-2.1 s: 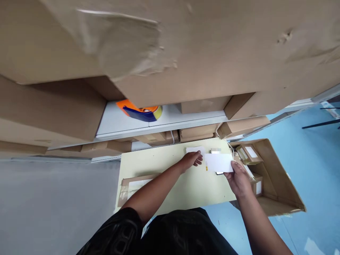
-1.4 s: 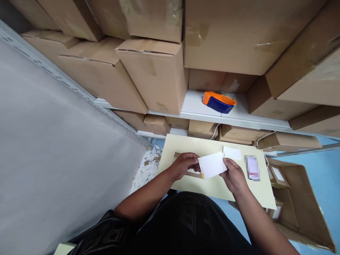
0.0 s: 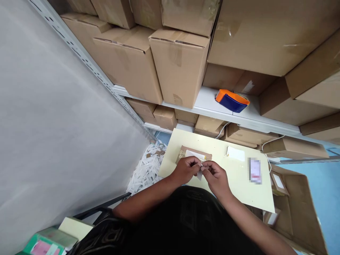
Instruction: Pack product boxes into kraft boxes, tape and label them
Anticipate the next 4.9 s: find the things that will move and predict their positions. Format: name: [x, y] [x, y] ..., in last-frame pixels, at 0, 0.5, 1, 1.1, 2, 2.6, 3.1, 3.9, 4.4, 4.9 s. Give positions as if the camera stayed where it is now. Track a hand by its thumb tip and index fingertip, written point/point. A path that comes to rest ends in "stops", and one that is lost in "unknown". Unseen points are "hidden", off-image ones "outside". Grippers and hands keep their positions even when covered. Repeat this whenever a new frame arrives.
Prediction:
white shipping label: [201, 172] [196, 163] [208, 146] [213, 157] [194, 159] [194, 159] [204, 157] [288, 179] [339, 225] [321, 241]
taped kraft parcel: [194, 157] [194, 157] [194, 157] [194, 157] [194, 157] [193, 161] [206, 159] [293, 181] outside [321, 241]
left hand: [201, 166]/[200, 169] [171, 167]/[171, 167] [136, 166]/[135, 168] [141, 162]/[141, 163] [186, 157]/[184, 158] [181, 161]/[181, 155] [193, 160]/[191, 149] [288, 175]/[278, 160] outside [321, 199]/[310, 196]
right hand: [202, 168]/[201, 167] [206, 159]/[204, 163] [214, 157]/[214, 159] [215, 159]/[214, 160] [200, 166]/[199, 167] [204, 167]/[206, 165] [220, 174]/[225, 165] [317, 209]/[316, 200] outside outside/[338, 247]

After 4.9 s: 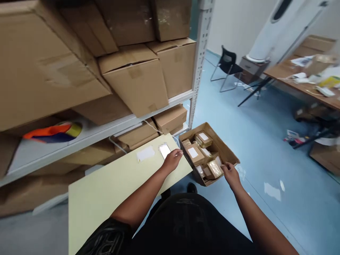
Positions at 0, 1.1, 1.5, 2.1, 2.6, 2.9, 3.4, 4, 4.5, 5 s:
green and white product box: hidden outside outside outside outside outside outside outside outside [89, 244]
left hand: [182, 152]/[183, 153] outside outside outside outside outside outside unknown
right hand: [223, 164]/[223, 162] [108, 244]/[115, 231] unknown

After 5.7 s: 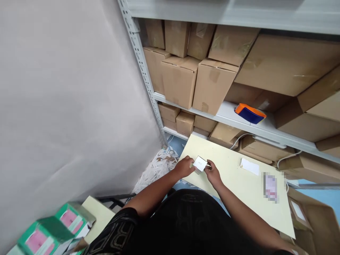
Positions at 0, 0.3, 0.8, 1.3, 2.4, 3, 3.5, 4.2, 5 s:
green and white product box: [200, 164] [201, 164] [205, 163] [205, 161] [201, 160] [205, 160] [206, 158] stops
mint green bottle: hidden hidden hidden hidden hidden hidden [205, 160] [208, 161] [208, 145]
left hand: [196, 168]/[195, 163] [196, 166]/[198, 158] [201, 166]/[204, 157] [200, 160]/[204, 157] [199, 159]/[197, 159] [199, 163]/[202, 157] [199, 159]/[202, 158] [208, 167]/[206, 159] [198, 141]/[198, 131]
right hand: [205, 168]/[206, 161] [203, 170]/[207, 159] [204, 169]/[207, 158] [202, 166]/[206, 158] [205, 169]/[205, 159] [207, 160]/[211, 159] [212, 162]/[213, 158] [205, 168]/[208, 161] [212, 166]/[217, 152]

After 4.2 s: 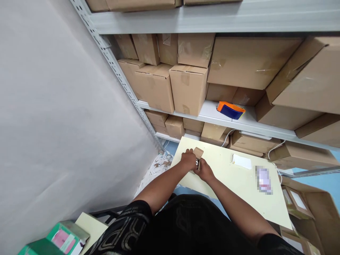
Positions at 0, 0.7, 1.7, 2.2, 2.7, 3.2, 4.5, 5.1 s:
mint green bottle: [196, 163] [188, 148] [212, 155] [224, 156] [214, 157] [198, 162] [199, 157] [197, 163]
left hand: [196, 169]/[195, 160] [178, 145]/[178, 135] [215, 152]/[209, 144] [230, 156]/[220, 148] [219, 157]/[211, 148] [202, 162]/[204, 154] [189, 161]/[189, 163] [189, 163]/[188, 165]
right hand: [195, 170]/[197, 162] [199, 167]/[204, 152] [215, 170]/[214, 161] [225, 175]/[224, 163] [211, 175]/[216, 160] [207, 147]/[207, 141] [196, 158]/[201, 149] [199, 167]/[203, 156]

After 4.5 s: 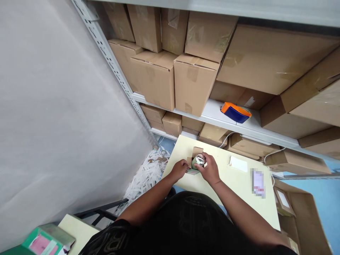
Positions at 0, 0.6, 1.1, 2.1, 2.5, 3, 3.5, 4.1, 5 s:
green and white product box: [195, 163] [197, 163] [196, 164] [196, 166] [194, 165] [195, 165] [189, 142] stops
orange and blue tape dispenser: [236, 113] [236, 113] [236, 113] [236, 113] [236, 113] [236, 113] [236, 113] [232, 112] [222, 172]
left hand: [188, 164]/[188, 166] [188, 166]/[187, 168] [191, 165]/[192, 158] [192, 172]/[194, 171] [189, 174]/[192, 161] [190, 172]/[190, 162] [187, 150]/[187, 143] [178, 170]/[179, 167] [185, 177]/[185, 176]
right hand: [197, 162]/[202, 153] [198, 171]/[203, 159] [199, 174]/[197, 167] [199, 173]/[197, 169] [199, 176]/[199, 168] [195, 175]/[196, 167] [190, 152]/[191, 145] [237, 116]/[242, 112] [223, 180]/[223, 178]

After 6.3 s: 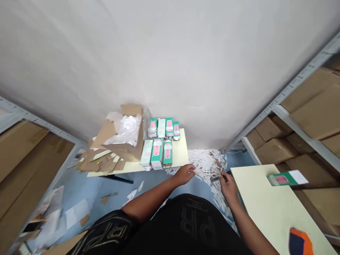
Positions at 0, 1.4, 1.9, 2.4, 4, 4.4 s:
foldable kraft box with old labels: [96, 144] [81, 144] [81, 143] [17, 138] [276, 178] [297, 185]
left hand: [195, 173]/[196, 170] [87, 159]/[87, 158] [92, 155]/[92, 156] [24, 160]/[25, 157] [237, 164]/[241, 163] [267, 174]/[266, 170]
right hand: [221, 176]/[220, 174] [101, 168]/[106, 169] [96, 166]/[102, 169] [87, 172]/[93, 174] unknown

